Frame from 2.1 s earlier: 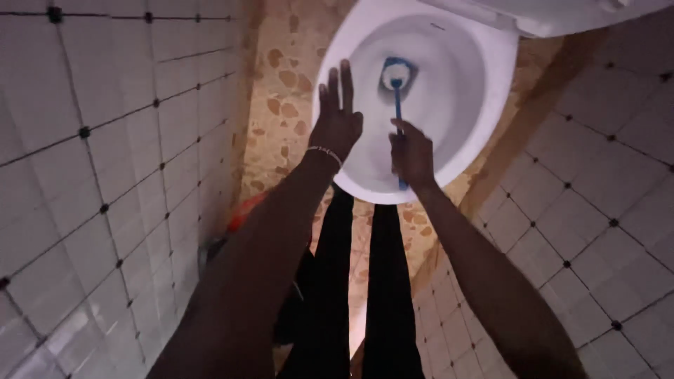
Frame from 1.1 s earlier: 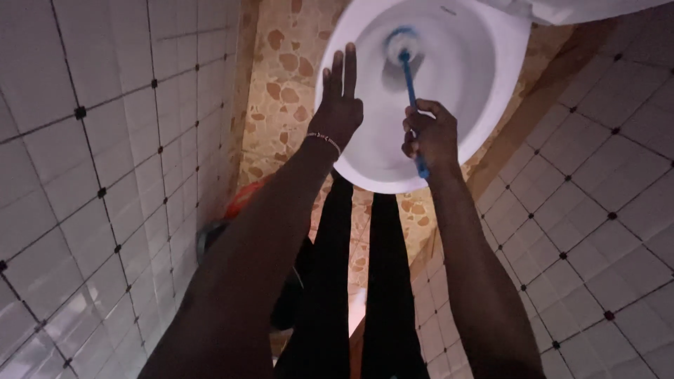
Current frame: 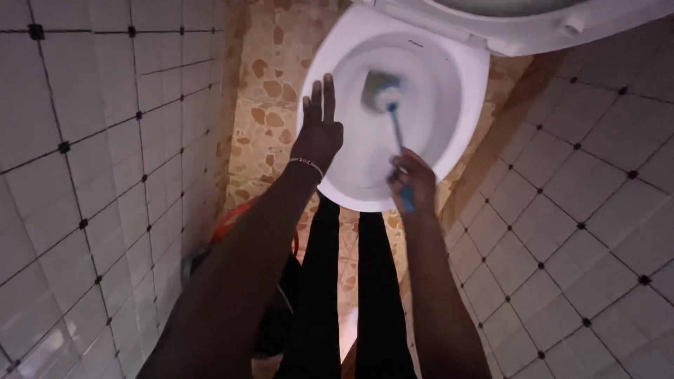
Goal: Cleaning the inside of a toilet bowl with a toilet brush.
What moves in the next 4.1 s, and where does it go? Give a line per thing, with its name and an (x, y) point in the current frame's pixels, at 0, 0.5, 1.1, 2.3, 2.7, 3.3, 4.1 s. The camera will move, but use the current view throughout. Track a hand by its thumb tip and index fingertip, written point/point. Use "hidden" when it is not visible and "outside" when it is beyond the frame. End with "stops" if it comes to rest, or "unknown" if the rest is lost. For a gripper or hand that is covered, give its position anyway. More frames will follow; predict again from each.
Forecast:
blue toilet brush: (397, 132) (414, 114) (391, 103) (382, 187) (373, 178) (411, 144) (357, 128)
left hand: (329, 123)/(317, 126) (331, 119)/(320, 117) (339, 112)/(326, 106) (334, 110)/(330, 94) (339, 116)/(337, 109) (330, 115)/(319, 121) (332, 113)/(320, 105)
right hand: (407, 157)/(404, 148) (413, 146)/(416, 129) (386, 131)/(392, 130) (401, 215)/(397, 200) (375, 212)/(377, 189) (419, 178)/(425, 174) (379, 181)/(377, 166)

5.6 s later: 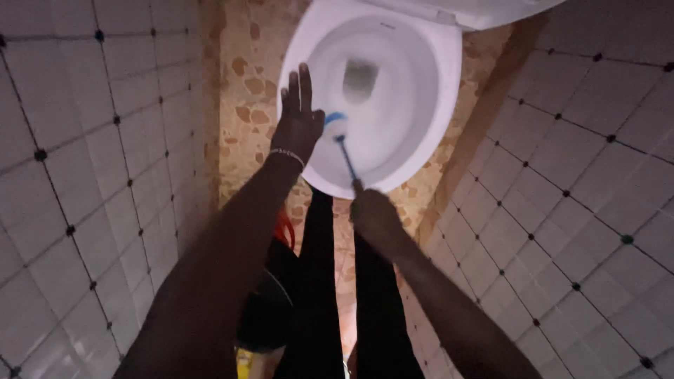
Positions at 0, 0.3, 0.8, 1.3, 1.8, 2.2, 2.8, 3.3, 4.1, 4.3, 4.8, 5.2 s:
blue toilet brush: (350, 166) (387, 128) (395, 157) (411, 152) (405, 123) (385, 142) (353, 171) (357, 153) (381, 98) (369, 143) (376, 122) (335, 153)
left hand: (316, 114)/(303, 119) (317, 113)/(307, 119) (311, 106)/(303, 114) (307, 102)/(299, 109) (310, 104)/(302, 113) (318, 107)/(308, 116) (315, 104)/(304, 111) (308, 103)/(300, 109) (328, 102)/(320, 85) (326, 93)/(318, 69) (313, 95)/(305, 97) (307, 94)/(305, 94)
right hand: (385, 179)/(387, 172) (393, 164)/(397, 158) (392, 197)/(391, 187) (415, 194)/(415, 182) (405, 167)/(405, 153) (387, 171)/(388, 163) (364, 201)/(365, 188) (366, 191)/(368, 169) (380, 109)/(380, 116) (371, 170)/(369, 168) (378, 155)/(374, 153) (334, 193)/(339, 172)

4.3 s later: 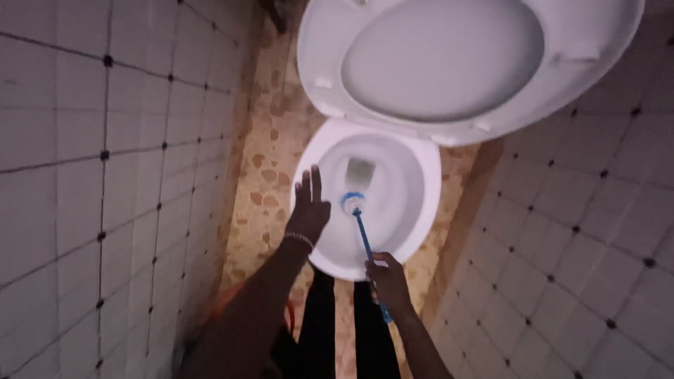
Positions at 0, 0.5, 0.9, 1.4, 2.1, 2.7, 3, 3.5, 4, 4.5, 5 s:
blue toilet brush: (365, 240) (369, 222) (336, 251) (357, 217) (338, 248) (342, 202) (340, 206) (358, 219) (377, 229) (367, 185) (364, 254)
left hand: (324, 203)/(316, 185) (314, 205)/(308, 207) (309, 205)/(307, 205) (315, 204)/(306, 174) (312, 200)/(307, 202) (307, 201)/(303, 199) (311, 200)/(306, 190) (309, 201)/(305, 200) (313, 202)/(306, 194) (314, 201)/(308, 204) (312, 204)/(306, 206)
right hand: (370, 264)/(367, 262) (375, 250)/(371, 248) (337, 289)/(341, 268) (361, 226)/(364, 226) (345, 274)/(346, 260) (342, 237)/(344, 225) (345, 230)/(349, 219) (360, 239)/(359, 237) (379, 251)/(378, 242) (369, 186)/(369, 189) (375, 282)/(376, 272)

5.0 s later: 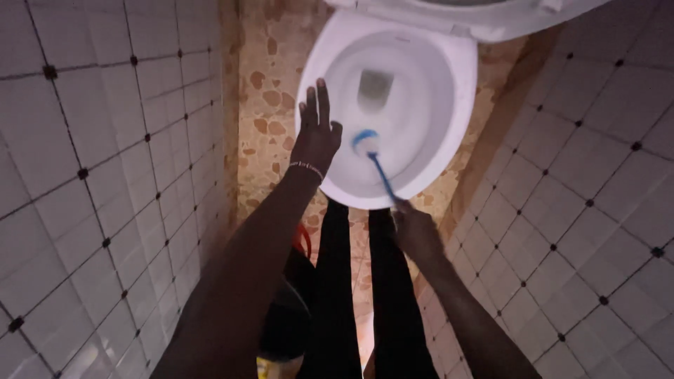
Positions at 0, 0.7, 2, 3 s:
blue toilet brush: (385, 181) (377, 194) (370, 115) (402, 140)
left hand: (326, 125)/(320, 127) (326, 126)/(318, 113) (319, 125)/(315, 122) (335, 132)/(330, 122)
right hand: (397, 210)/(398, 200) (384, 231)/(384, 218) (370, 131)/(369, 132) (413, 158)/(405, 156)

